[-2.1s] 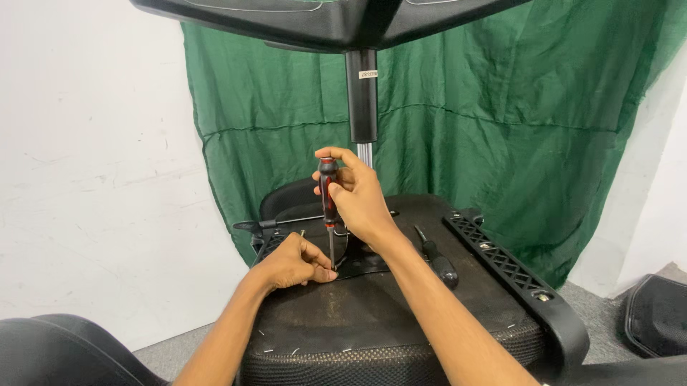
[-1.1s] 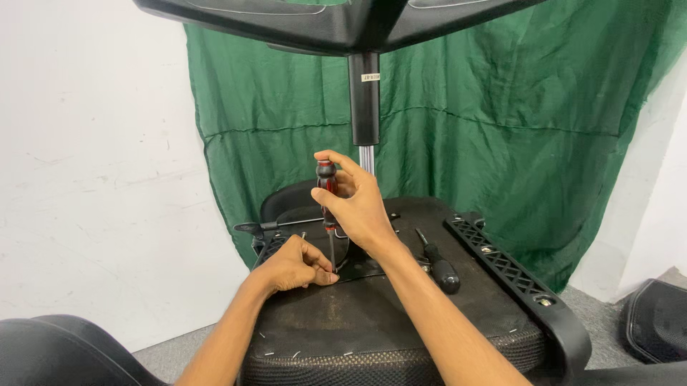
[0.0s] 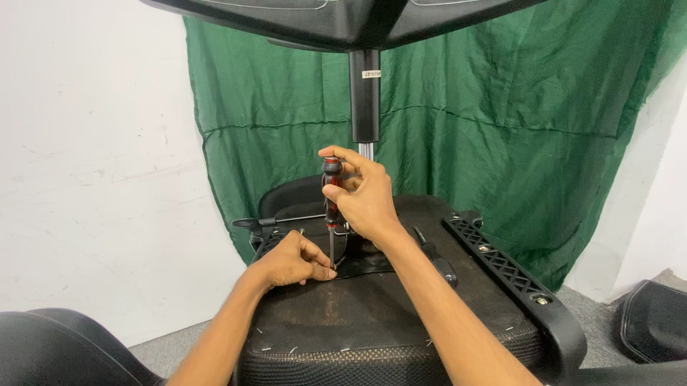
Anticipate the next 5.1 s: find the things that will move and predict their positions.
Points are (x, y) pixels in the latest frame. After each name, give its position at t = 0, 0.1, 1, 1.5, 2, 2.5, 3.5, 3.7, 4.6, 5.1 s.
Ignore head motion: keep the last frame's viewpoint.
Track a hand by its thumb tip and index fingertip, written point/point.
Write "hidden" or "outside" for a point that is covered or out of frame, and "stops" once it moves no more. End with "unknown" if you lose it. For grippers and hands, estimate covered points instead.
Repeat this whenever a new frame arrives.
right hand: (327, 192)/(322, 153) (329, 193)/(322, 154) (331, 186)/(318, 153) (347, 178)/(332, 151) (320, 185)/(323, 153) (324, 189)/(317, 147) (315, 196)/(318, 148) (322, 200)/(327, 148) (323, 174)/(335, 148) (331, 183)/(321, 148)

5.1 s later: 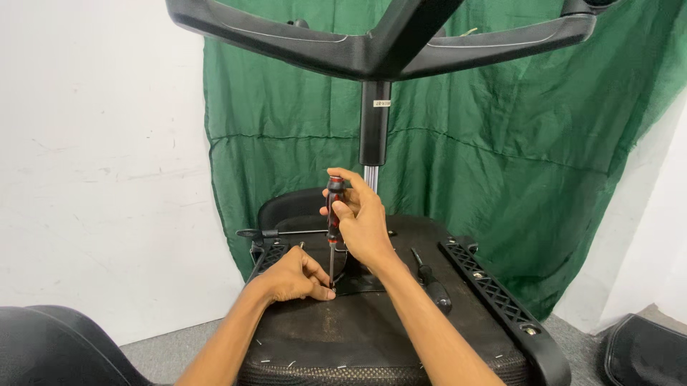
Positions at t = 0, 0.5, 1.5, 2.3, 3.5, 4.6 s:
right hand: (336, 204)/(329, 170) (331, 216)/(337, 167) (334, 213)/(328, 174) (334, 202)/(334, 174) (321, 219)/(325, 177) (334, 197)/(336, 181)

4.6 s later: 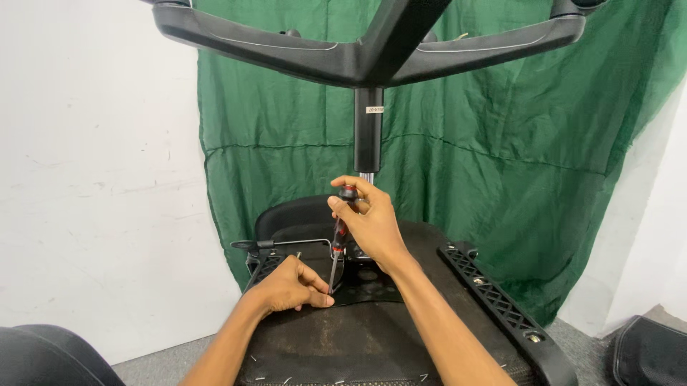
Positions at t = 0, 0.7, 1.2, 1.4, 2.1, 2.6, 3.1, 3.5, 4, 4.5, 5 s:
red and black screwdriver: (340, 232) (334, 235) (333, 245) (337, 246) (336, 246) (333, 242) (326, 237) (324, 232) (321, 236) stops
right hand: (330, 204)/(332, 188) (323, 185)/(329, 201) (317, 186)/(330, 215) (322, 182)/(337, 210) (329, 182)/(328, 214) (335, 170)/(325, 194) (329, 187)/(312, 192) (324, 188)/(318, 182) (315, 189)/(309, 182) (319, 196)/(310, 185) (322, 198)/(301, 193)

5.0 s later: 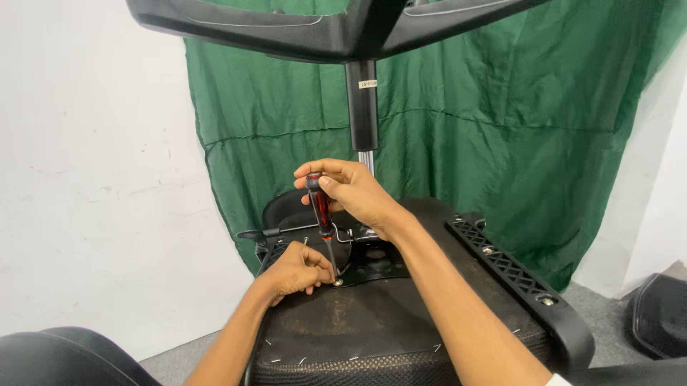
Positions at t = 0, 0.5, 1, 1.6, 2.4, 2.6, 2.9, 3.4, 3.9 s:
red and black screwdriver: (323, 219) (336, 213) (342, 216) (339, 216) (335, 216) (340, 219) (337, 217) (325, 219) (336, 217)
left hand: (330, 278)/(332, 279) (342, 286)/(336, 283) stops
right hand: (322, 180)/(300, 176) (320, 188)/(317, 166) (349, 174)/(333, 169) (331, 187)/(328, 170) (328, 185)/(319, 163) (339, 183)/(322, 160) (325, 184)/(321, 166) (326, 194)/(312, 172) (336, 181)/(325, 166)

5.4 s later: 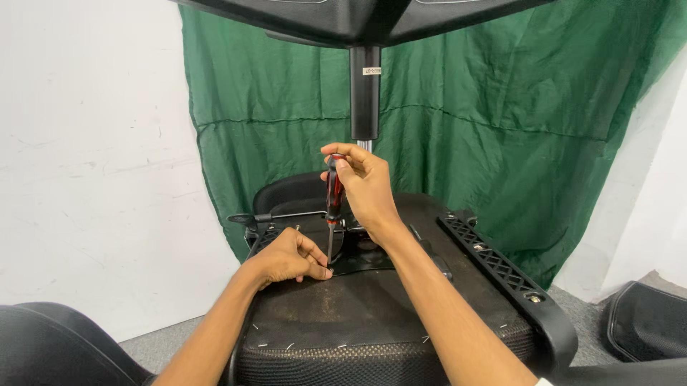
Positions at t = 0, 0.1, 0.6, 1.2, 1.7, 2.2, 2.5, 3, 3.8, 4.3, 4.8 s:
right hand: (336, 159)/(322, 151) (328, 162)/(321, 151) (335, 170)/(320, 149) (324, 199)/(325, 146) (338, 198)/(329, 147) (332, 191)/(332, 145) (328, 192)/(321, 144) stops

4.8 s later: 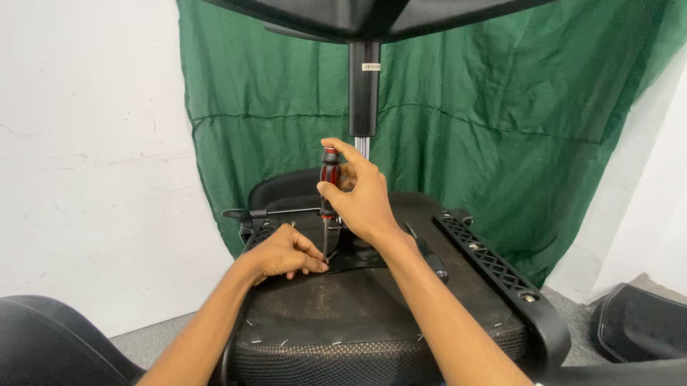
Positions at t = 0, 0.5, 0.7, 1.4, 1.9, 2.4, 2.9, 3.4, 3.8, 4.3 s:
left hand: (325, 270)/(321, 268) (326, 271)/(321, 266) (326, 271)/(320, 266) (306, 260)/(312, 260) (312, 257)/(318, 253) (329, 251)/(329, 249) (335, 251)/(323, 252) (331, 241)/(329, 240) (336, 242)/(325, 241) (335, 245)/(332, 243)
right hand: (323, 187)/(324, 140) (325, 168)/(329, 146) (328, 167)/(319, 144) (332, 165)/(323, 148) (318, 160)/(316, 151) (315, 160)/(310, 147) (333, 160)/(320, 135) (320, 168)/(315, 141) (317, 169)/(315, 144) (330, 168)/(315, 143)

